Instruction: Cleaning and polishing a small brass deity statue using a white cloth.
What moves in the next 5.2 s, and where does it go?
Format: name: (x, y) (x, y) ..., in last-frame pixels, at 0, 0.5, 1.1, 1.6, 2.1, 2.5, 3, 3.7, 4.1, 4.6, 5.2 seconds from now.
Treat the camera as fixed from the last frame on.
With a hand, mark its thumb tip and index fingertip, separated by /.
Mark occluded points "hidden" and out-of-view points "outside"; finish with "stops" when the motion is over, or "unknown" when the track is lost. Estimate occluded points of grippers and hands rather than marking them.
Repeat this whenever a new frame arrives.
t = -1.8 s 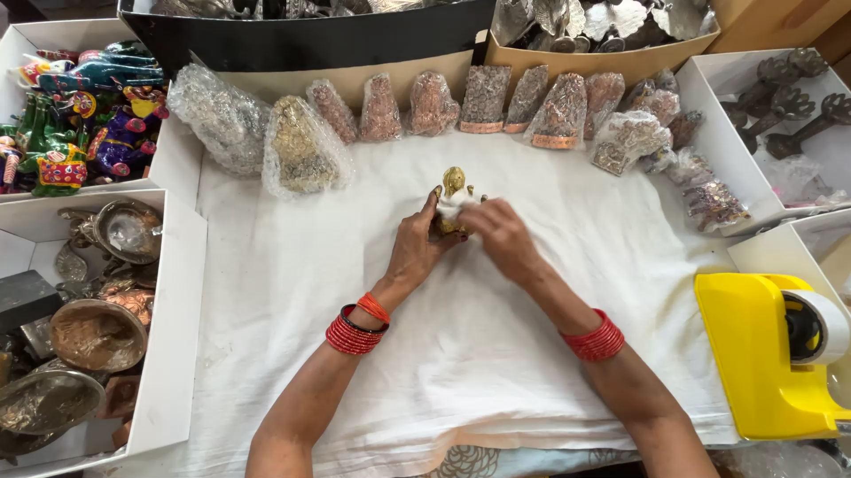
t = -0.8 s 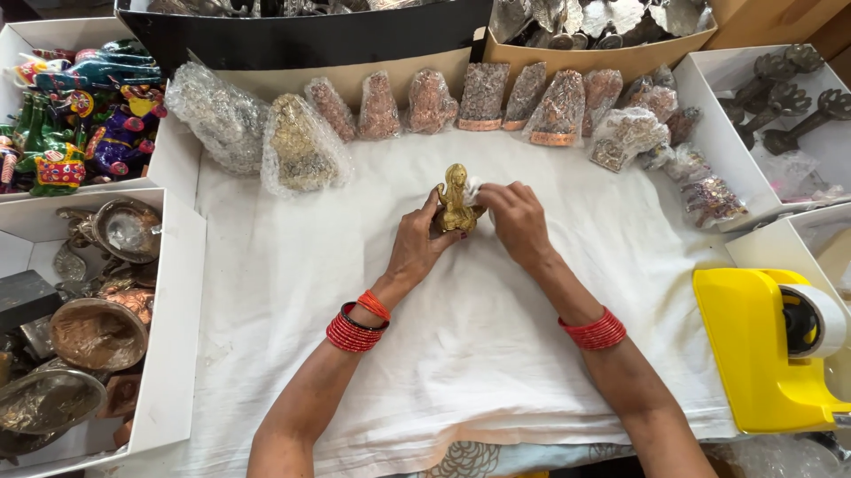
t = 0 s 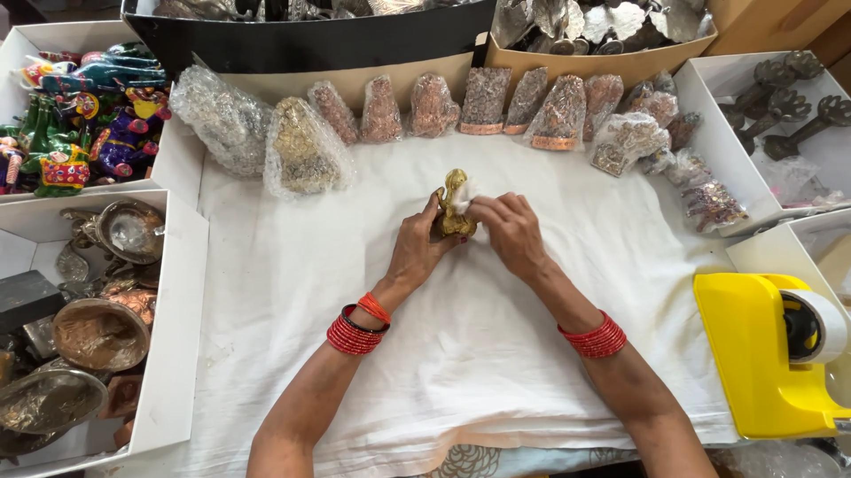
small brass deity statue: (455, 207) (459, 208) (465, 213) (474, 220) stops
small white polishing cloth: (463, 199) (475, 196) (509, 191) (517, 202) (524, 225) (520, 225) (485, 238) (461, 217) (472, 210) (467, 214) (489, 231)
left hand: (465, 236)/(445, 189) (465, 238)/(444, 188) (460, 242)/(448, 199) (441, 220)/(425, 175) (520, 288)/(489, 220) (481, 252)/(474, 226) (452, 227)/(454, 225) (433, 219)/(446, 215) (434, 207)/(444, 210) (435, 205)/(445, 196) (437, 222)/(455, 207)
right hand: (478, 216)/(472, 209) (483, 209)/(475, 205) (523, 179)/(521, 175) (554, 163)/(521, 162) (547, 166)/(517, 198) (541, 170)/(523, 200) (518, 179)/(465, 185) (506, 199)/(504, 189) (510, 181)/(508, 170) (497, 203)/(495, 179) (523, 211)/(512, 188)

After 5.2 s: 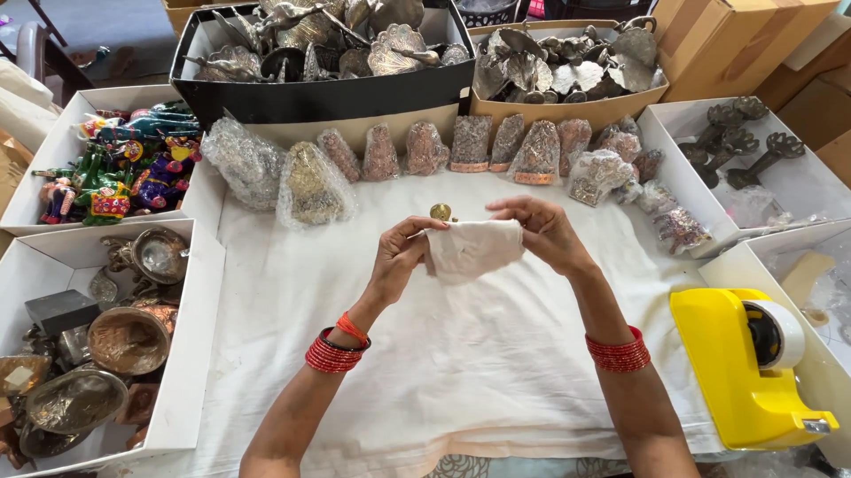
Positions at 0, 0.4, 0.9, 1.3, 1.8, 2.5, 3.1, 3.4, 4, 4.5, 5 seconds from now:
small brass deity statue: (441, 216) (441, 216) (441, 216) (441, 216) (441, 216) (435, 222) (436, 224) (443, 225) (452, 228) (463, 231) (466, 235)
small white polishing cloth: (473, 248) (478, 248) (476, 247) (434, 228) (527, 201) (445, 244) (454, 242) (464, 242) (493, 218) (480, 226) (489, 227)
left hand: (428, 241)/(443, 228) (436, 237)/(445, 224) (419, 226)/(440, 223) (424, 226)/(416, 202) (418, 224)/(411, 199) (441, 254)/(434, 235) (453, 258)/(436, 233) (453, 267)/(439, 222) (460, 268)/(440, 233) (462, 279)/(455, 234) (463, 282)/(458, 236)
right hand: (502, 231)/(492, 211) (508, 229)/(498, 226) (525, 218)/(500, 214) (452, 279)/(460, 201) (532, 199)/(524, 191) (455, 267)/(441, 224) (457, 254)/(454, 241) (467, 247)/(468, 234) (493, 228)/(496, 220) (483, 233)/(473, 226) (488, 230)/(485, 219)

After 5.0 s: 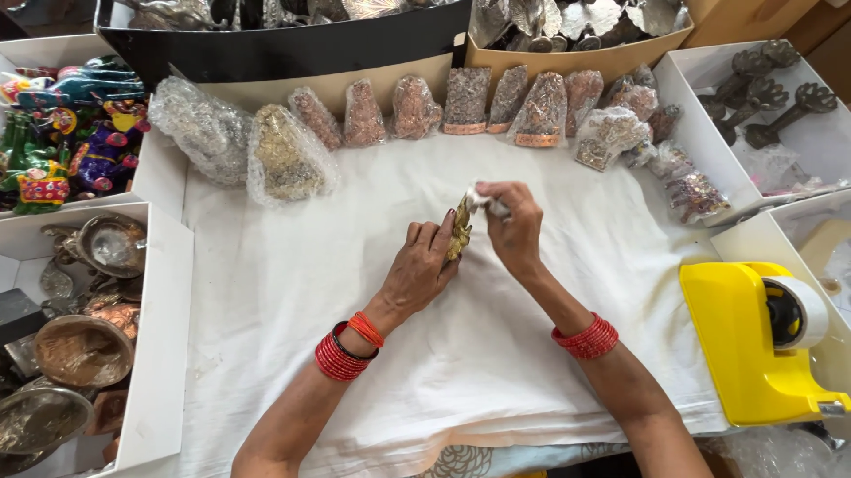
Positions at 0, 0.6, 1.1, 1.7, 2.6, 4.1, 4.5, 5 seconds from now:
small white polishing cloth: (484, 202) (483, 205) (484, 195) (468, 198) (460, 213) (444, 229) (468, 208) (469, 201)
right hand: (482, 204)/(479, 193) (485, 206)/(480, 196) (484, 202)/(478, 192) (481, 212)/(467, 206) (463, 244)/(454, 230) (451, 253)/(443, 251) (478, 225)/(472, 216) (481, 222)/(471, 214)

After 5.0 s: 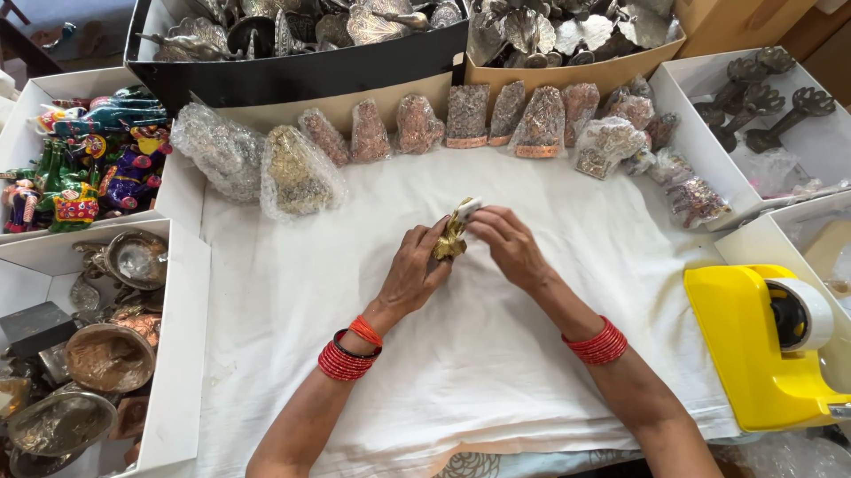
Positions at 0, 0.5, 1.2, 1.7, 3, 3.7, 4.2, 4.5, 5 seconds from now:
small white polishing cloth: (468, 211) (472, 211) (463, 227) (471, 216) (478, 220) (489, 213) (473, 226) (477, 222) (485, 216)
right hand: (480, 231)/(469, 223) (482, 229)/(471, 221) (467, 239)/(463, 230) (475, 231)/(470, 223) (476, 220)/(479, 205) (483, 212)/(494, 204) (465, 233)/(470, 221) (472, 221)/(481, 214) (476, 219)/(487, 211)

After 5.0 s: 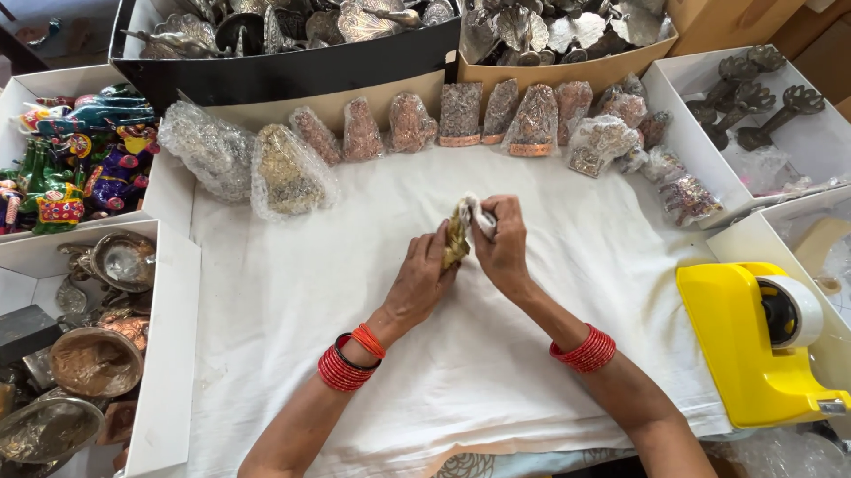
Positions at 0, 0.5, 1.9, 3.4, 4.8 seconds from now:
small brass deity statue: (456, 235) (434, 224) (451, 233) (437, 226) (439, 245)
small white polishing cloth: (479, 215) (459, 233) (467, 222) (456, 233) (470, 220)
left hand: (455, 269)/(444, 220) (443, 251)/(427, 215) (455, 264)/(437, 216) (448, 255)/(428, 216) (457, 272)/(431, 226)
right hand: (470, 218)/(480, 210) (455, 241)/(461, 228) (465, 226)/(471, 211) (469, 239)/(462, 217) (471, 227)/(467, 211)

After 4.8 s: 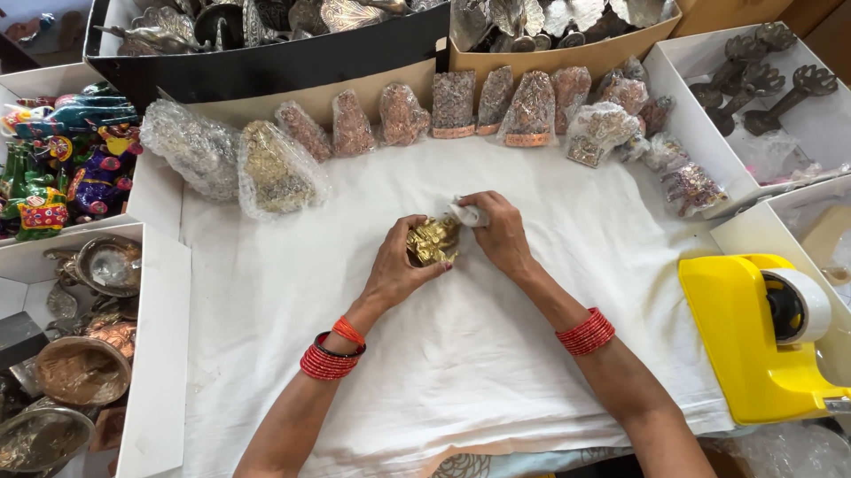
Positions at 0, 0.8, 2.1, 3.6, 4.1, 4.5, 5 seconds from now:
small white polishing cloth: (464, 214) (465, 229) (454, 242) (468, 229) stops
right hand: (465, 221)/(461, 204) (477, 235)/(461, 221) (453, 258)/(453, 234) (467, 235)/(469, 218) (465, 235)/(467, 218) (460, 241)/(465, 224) (456, 239)/(462, 224)

